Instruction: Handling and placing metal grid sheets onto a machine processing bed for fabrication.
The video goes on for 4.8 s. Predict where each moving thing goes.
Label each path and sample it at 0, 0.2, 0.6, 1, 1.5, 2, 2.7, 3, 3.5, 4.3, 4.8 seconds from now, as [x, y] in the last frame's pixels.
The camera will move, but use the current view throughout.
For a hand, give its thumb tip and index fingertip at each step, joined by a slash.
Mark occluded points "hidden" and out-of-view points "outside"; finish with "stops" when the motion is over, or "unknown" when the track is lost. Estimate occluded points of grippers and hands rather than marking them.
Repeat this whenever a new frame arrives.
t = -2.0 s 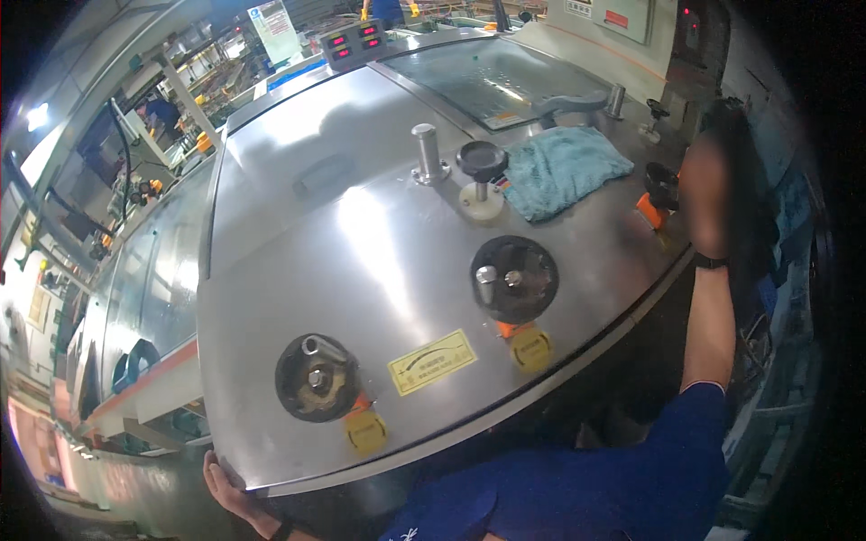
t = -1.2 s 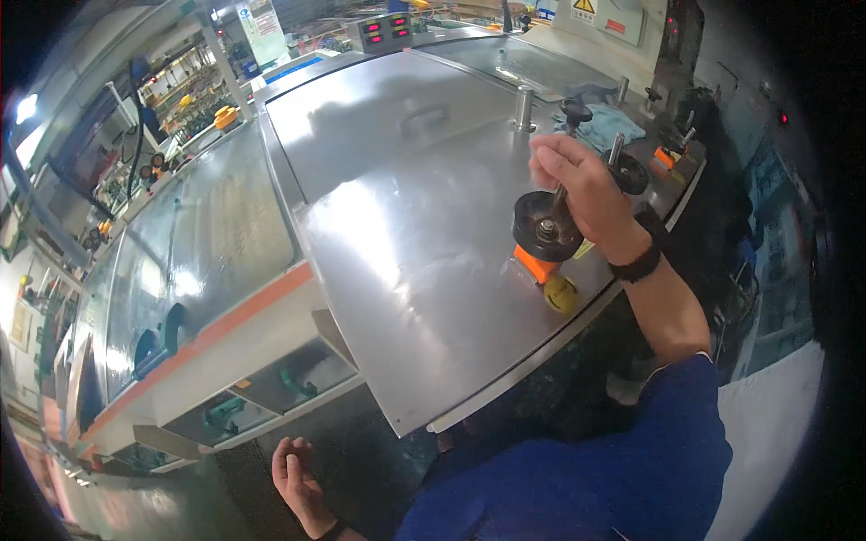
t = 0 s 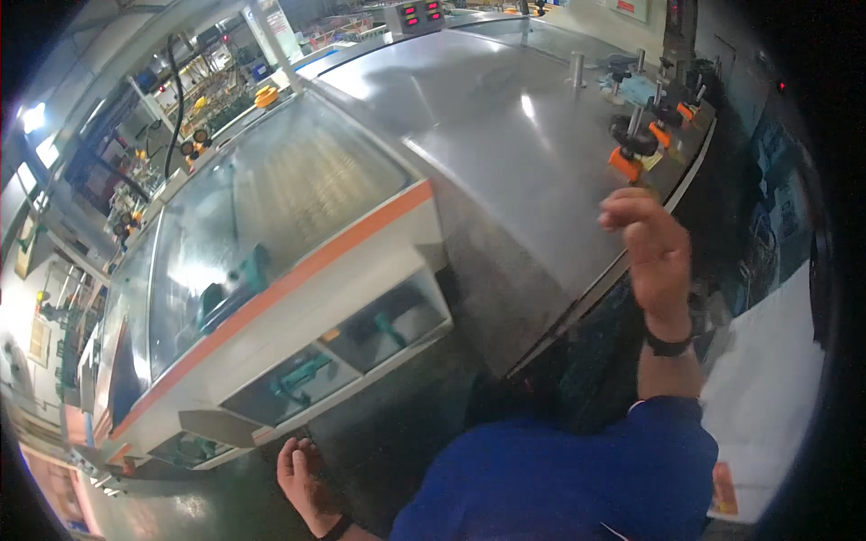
stack of copper grid sheets: hidden [110, 383] [110, 383] [110, 383] [110, 383] [116, 396] [155, 406] [155, 405] [145, 401] [151, 402] [159, 411]
copper grid sheet: hidden hidden hidden hidden [108, 381] [107, 382] [105, 375] [102, 380] [108, 373] [118, 385] [128, 380]
left hand: [292, 451]/[290, 440] [217, 504]/[218, 494] [156, 497]/[157, 488] [115, 485]/[116, 481] [99, 432]/[97, 428] [99, 415]/[106, 414] [97, 403]/[98, 402] [97, 406]/[98, 409] [100, 406]/[103, 405] [109, 419]/[112, 421] [121, 414]/[123, 414]
right hand: [626, 224]/[608, 207] [355, 345]/[349, 318] [192, 383]/[183, 365] [136, 387]/[136, 372] [128, 402]/[134, 389] [109, 404]/[113, 387] [116, 387]/[126, 379] [117, 385]/[127, 377] [114, 389]/[124, 381] [113, 379]/[122, 367] [121, 387]/[129, 376]

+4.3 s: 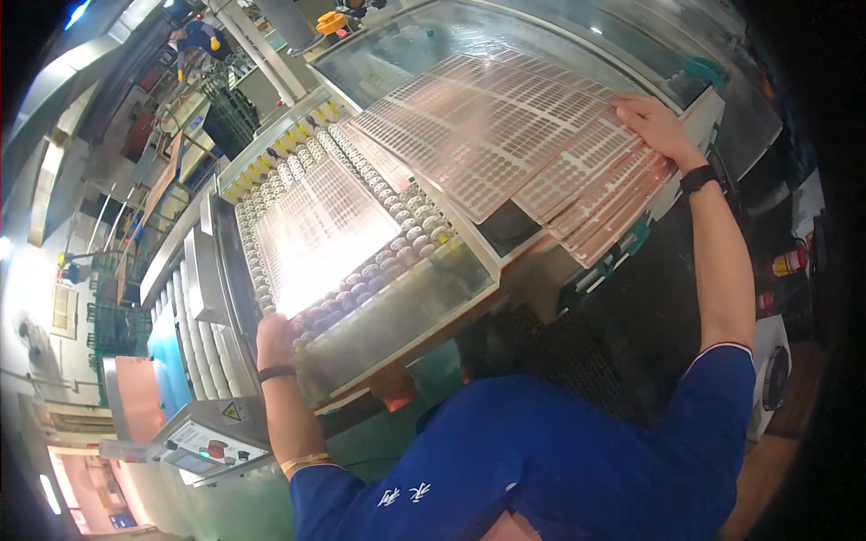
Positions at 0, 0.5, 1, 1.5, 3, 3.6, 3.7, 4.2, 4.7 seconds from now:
stack of copper grid sheets: [589, 189] [615, 199] [602, 190] [560, 167] [559, 169] [561, 171] [564, 172] [592, 195] [576, 163]
copper grid sheet: [325, 237] [369, 218] [414, 201] stops
copper grid sheet: [480, 133] [504, 136] [524, 125] [517, 118] [521, 123] [523, 123] [529, 122] [362, 168] [310, 227]
left hand: [281, 316]/[286, 318] [327, 293]/[331, 292] [351, 269]/[349, 276] [441, 184]/[451, 185] [410, 207]/[423, 209] [409, 206]/[426, 212] [412, 207]/[427, 209] [292, 252]/[297, 259] [274, 291]/[275, 286]
right hand: [619, 110]/[616, 103] [643, 126]/[642, 118] [640, 127]/[637, 118] [621, 123]/[630, 126] [619, 120]/[628, 119] [623, 122]/[634, 123] [624, 123]/[636, 125] [647, 117]/[653, 120] [651, 127]/[657, 123]

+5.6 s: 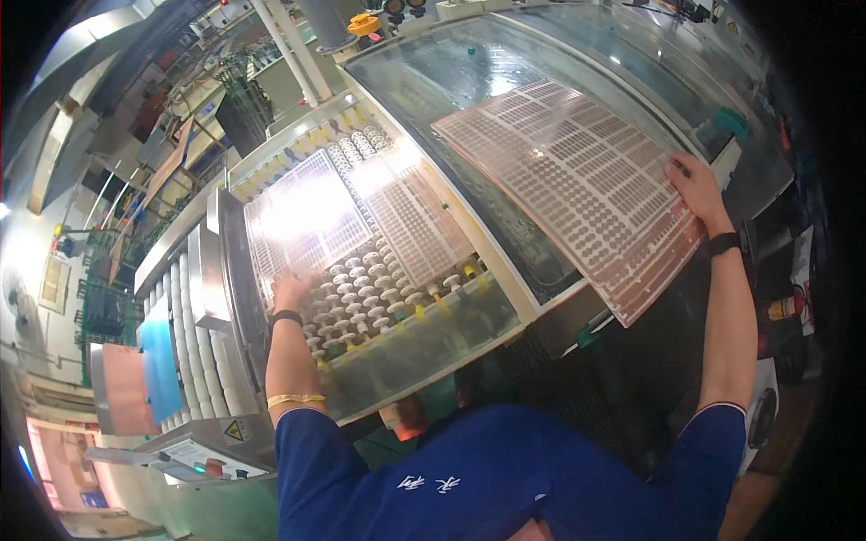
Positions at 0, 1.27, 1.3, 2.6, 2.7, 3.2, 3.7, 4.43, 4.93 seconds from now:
stack of copper grid sheets: [582, 196] [592, 214] [592, 213] [586, 210] [588, 215] [600, 218] [611, 237] [628, 245] [612, 249]
copper grid sheet: [306, 220] hidden hidden hidden hidden [420, 208] stops
copper grid sheet: [562, 173] [544, 152] [546, 154] [536, 166] [536, 166] [545, 179] [556, 192] [561, 192] [568, 198]
left hand: [317, 277]/[287, 269] [453, 255]/[450, 232] [451, 263]/[449, 240] [438, 270]/[446, 259] [430, 270]/[439, 263] [443, 290]/[442, 276] [465, 291]/[469, 267] [471, 294]/[478, 274] [464, 294]/[469, 278]
right hand: [669, 167]/[672, 161] [648, 153]/[655, 161] [648, 151]/[654, 160] [640, 159]/[651, 161] [642, 158]/[654, 162] [652, 162]/[666, 193] [660, 166]/[667, 161] [665, 166]/[676, 156] [664, 165]/[672, 156]

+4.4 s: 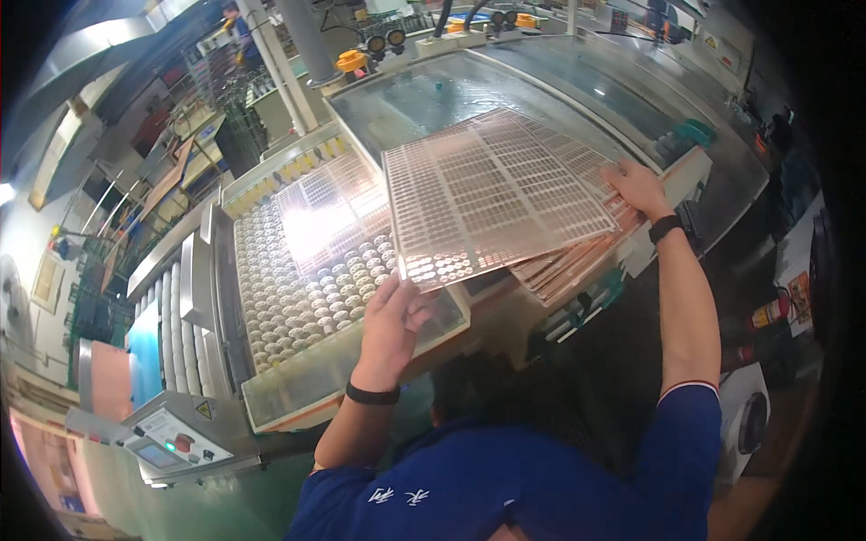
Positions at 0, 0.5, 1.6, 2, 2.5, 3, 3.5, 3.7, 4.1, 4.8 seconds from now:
stack of copper grid sheets: [575, 250] [560, 256] [555, 262] [574, 243] [529, 210] [528, 207] [524, 209] [520, 207] [526, 215] [541, 244]
copper grid sheet: [487, 196] [508, 199] [491, 195] [462, 205] [282, 272] [293, 290] [306, 272] [318, 260] stops
left hand: [411, 287]/[418, 271] [405, 287]/[411, 275] [391, 268]/[394, 259] [371, 270]/[378, 255] [231, 333]/[233, 322] [254, 335]/[247, 330] [312, 321]/[298, 311] [347, 292]/[332, 271] [477, 269]/[484, 236] [415, 253]/[423, 238]

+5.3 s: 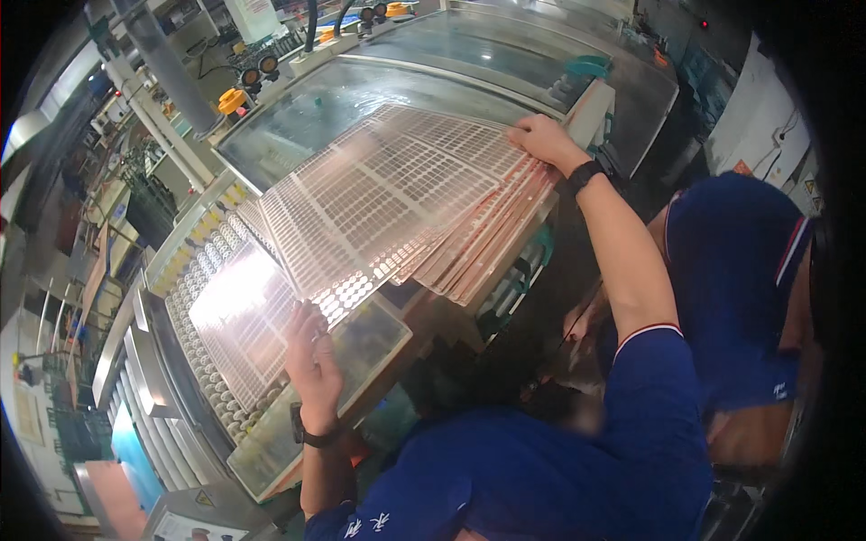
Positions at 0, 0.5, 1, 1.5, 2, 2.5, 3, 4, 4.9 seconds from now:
stack of copper grid sheets: [474, 230] [505, 219] [514, 212] [520, 209] [516, 196] [500, 208] [495, 220] [517, 199] [431, 184]
copper grid sheet: [379, 210] [380, 203] [384, 196] [391, 181] [384, 179] [384, 185] [369, 204] [347, 248] [209, 336]
left hand: [324, 335]/[321, 315] [379, 359]/[357, 340] [390, 361]/[373, 343] [390, 359]/[375, 343] [390, 354]/[376, 343] [333, 337]/[341, 322] [320, 307]/[332, 295] [337, 312]/[340, 296] [195, 406]/[193, 397]
right hand: [508, 134]/[519, 139] [513, 132]/[524, 134] [514, 133]/[523, 132] [518, 129]/[524, 126] [519, 124]/[523, 121] [514, 129]/[523, 133] [509, 131]/[521, 130] [519, 121]/[523, 121] [512, 126]/[526, 132]

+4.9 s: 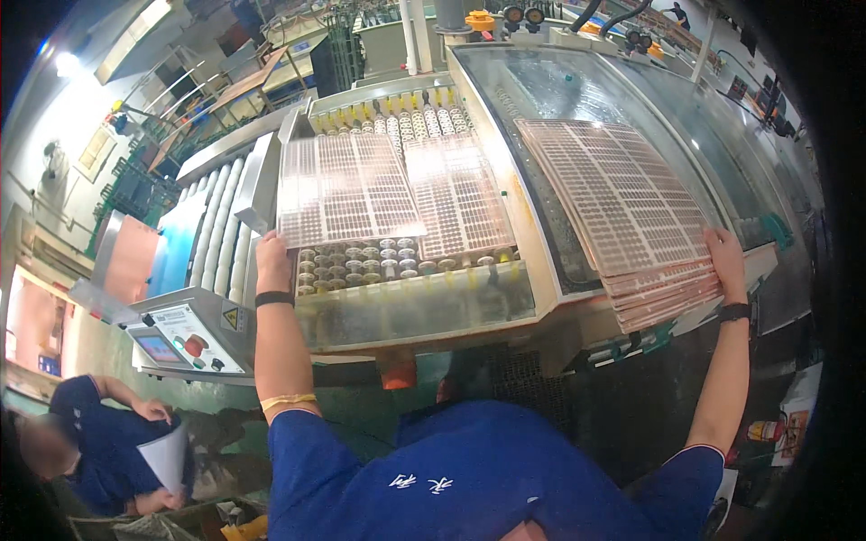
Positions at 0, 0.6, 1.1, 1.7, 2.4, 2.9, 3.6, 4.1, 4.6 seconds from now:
stack of copper grid sheets: [622, 216] [624, 215] [625, 218] [623, 236] [633, 286] [649, 291] [656, 276] [657, 283] [620, 278]
copper grid sheet: [345, 189] [351, 191] [359, 170] [405, 163] stops
copper grid sheet: [616, 193] [616, 193] [616, 193] [616, 193] [606, 206] [592, 198] [585, 187] [587, 192] [584, 198]
left hand: [283, 236]/[287, 227] [372, 235]/[348, 228] [380, 214]/[355, 206] [527, 239]/[522, 190] [503, 243]/[521, 228] [503, 290]/[489, 255] [502, 308]/[491, 286] [500, 310]/[493, 289] [479, 300]/[476, 282]
right hand: [709, 225]/[712, 238] [708, 224]/[711, 228] [710, 230]/[713, 232] [705, 230]/[713, 234] [703, 227]/[704, 239] [712, 232]/[710, 233] [713, 228]/[713, 234] [712, 230]/[710, 233] [694, 251]/[695, 249]

